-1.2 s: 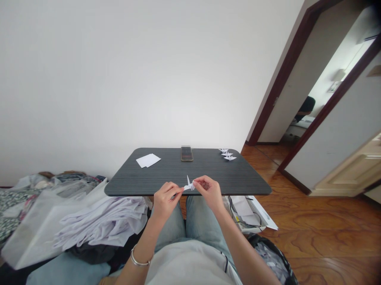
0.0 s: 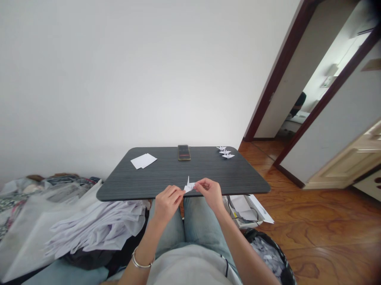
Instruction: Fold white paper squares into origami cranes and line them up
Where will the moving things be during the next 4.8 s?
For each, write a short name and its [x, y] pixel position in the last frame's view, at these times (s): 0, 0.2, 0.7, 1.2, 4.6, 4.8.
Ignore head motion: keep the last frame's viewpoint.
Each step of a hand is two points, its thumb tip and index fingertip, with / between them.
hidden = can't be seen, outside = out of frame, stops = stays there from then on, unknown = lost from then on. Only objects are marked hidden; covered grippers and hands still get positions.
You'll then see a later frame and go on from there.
white origami crane: [189, 187] [191, 184] [214, 173] [233, 162] [230, 160] [230, 160]
left hand: [182, 193]/[185, 194] [183, 193]/[185, 194] [169, 183]/[171, 180] [165, 174]/[164, 172] unknown
right hand: [195, 184]/[195, 186] [198, 181]/[197, 184] [219, 171]/[219, 174] [236, 158]/[235, 161] [231, 154]/[232, 156] [231, 154]/[232, 156]

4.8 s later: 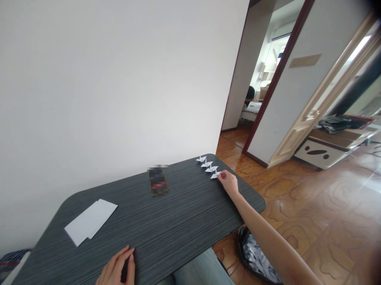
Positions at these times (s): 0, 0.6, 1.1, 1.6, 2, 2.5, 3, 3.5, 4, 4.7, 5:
white paper square: [84, 224] [84, 224] [84, 224] [84, 224] [84, 224] [83, 226] [82, 230] [80, 231] [80, 236] [166, 248] [165, 246]
right hand: [219, 175]/[220, 177] [219, 175]/[220, 175] [222, 196]/[220, 192] [183, 240]/[181, 219] [180, 243]/[179, 222] [183, 244]/[180, 225] [183, 245]/[180, 225] unknown

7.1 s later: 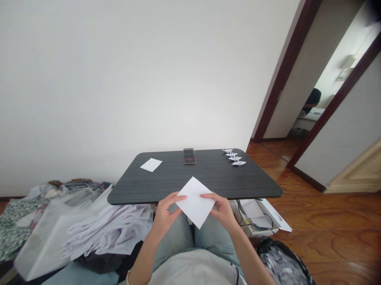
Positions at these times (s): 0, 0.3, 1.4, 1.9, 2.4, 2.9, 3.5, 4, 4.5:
white paper square: [195, 202] [194, 205] [194, 197] [194, 197] [192, 197] [192, 197] [192, 194] [192, 195] [190, 206]
left hand: [184, 206]/[188, 198] [182, 207]/[184, 201] [182, 203]/[177, 208] [184, 202]/[181, 191] [186, 203]/[182, 189] [185, 201]/[182, 192] [186, 198]/[182, 189] [187, 198]/[183, 189] [194, 210]/[192, 204]
right hand: [203, 207]/[200, 197] [205, 211]/[201, 204] [211, 198]/[210, 203] [210, 198]/[210, 202] [208, 199]/[209, 203] [207, 198]/[206, 192] [205, 197]/[203, 197] [206, 197]/[204, 197] [202, 203]/[201, 204]

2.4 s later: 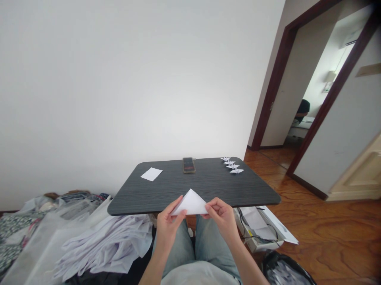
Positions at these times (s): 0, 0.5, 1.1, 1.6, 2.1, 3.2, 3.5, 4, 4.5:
white paper square: [191, 204] [191, 205] [191, 202] [191, 203] [189, 214] [190, 217] [191, 221] [195, 223] [196, 225]
left hand: [186, 210]/[182, 197] [185, 208]/[182, 199] [185, 205]/[182, 197] [186, 205]/[182, 197] [193, 217]/[191, 212] [194, 216]/[188, 201] [193, 216]/[190, 212] [196, 216]/[191, 215] [197, 217]/[192, 216]
right hand: [206, 205]/[207, 210] [205, 205]/[204, 199] [203, 204]/[202, 205] [204, 204]/[202, 205] [200, 210]/[200, 212] [201, 209]/[201, 213] [202, 208]/[202, 213] [206, 205]/[209, 209] [208, 202]/[208, 207]

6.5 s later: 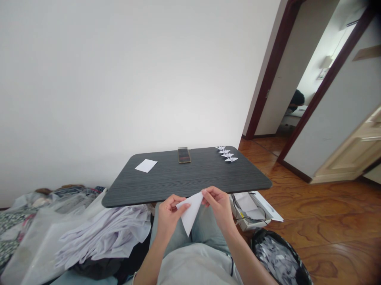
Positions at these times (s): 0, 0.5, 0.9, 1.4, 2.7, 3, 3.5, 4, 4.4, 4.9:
white paper square: [189, 211] [190, 211] [189, 209] [182, 198] [180, 194] [179, 193] [180, 193] [183, 196] [184, 199] [187, 203]
left hand: [190, 204]/[186, 204] [191, 203]/[187, 204] [189, 201]/[185, 202] [178, 194]/[173, 195] [178, 195]/[175, 193] [177, 195]/[173, 193] [179, 195]/[176, 193] [185, 198]/[181, 193] [183, 196]/[170, 182] [177, 194]/[176, 197]
right hand: [202, 191]/[202, 196] [199, 192]/[201, 199] [196, 194]/[197, 199] [184, 210]/[186, 213] [200, 192]/[198, 197] [203, 188]/[199, 197] [198, 193]/[197, 197] [197, 194]/[197, 199] stops

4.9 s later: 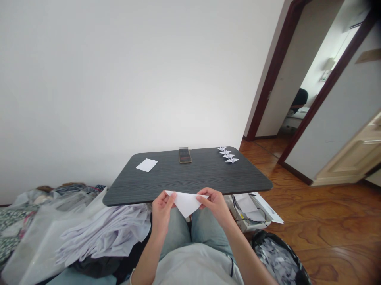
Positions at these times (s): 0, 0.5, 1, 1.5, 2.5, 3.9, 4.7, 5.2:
white paper square: [186, 203] [190, 203] [197, 201] [200, 209] [200, 215] [187, 203] stops
left hand: [177, 193]/[176, 196] [184, 197]/[181, 199] [188, 203]/[188, 199] [196, 211]/[197, 208] [200, 210]/[203, 210] [185, 195]/[183, 189] [178, 190]/[178, 187] [175, 187]/[177, 185]
right hand: [196, 197]/[197, 198] [197, 196]/[200, 191] [208, 185]/[208, 189] [203, 189]/[205, 192] [199, 192]/[198, 195] [194, 198]/[197, 202] stops

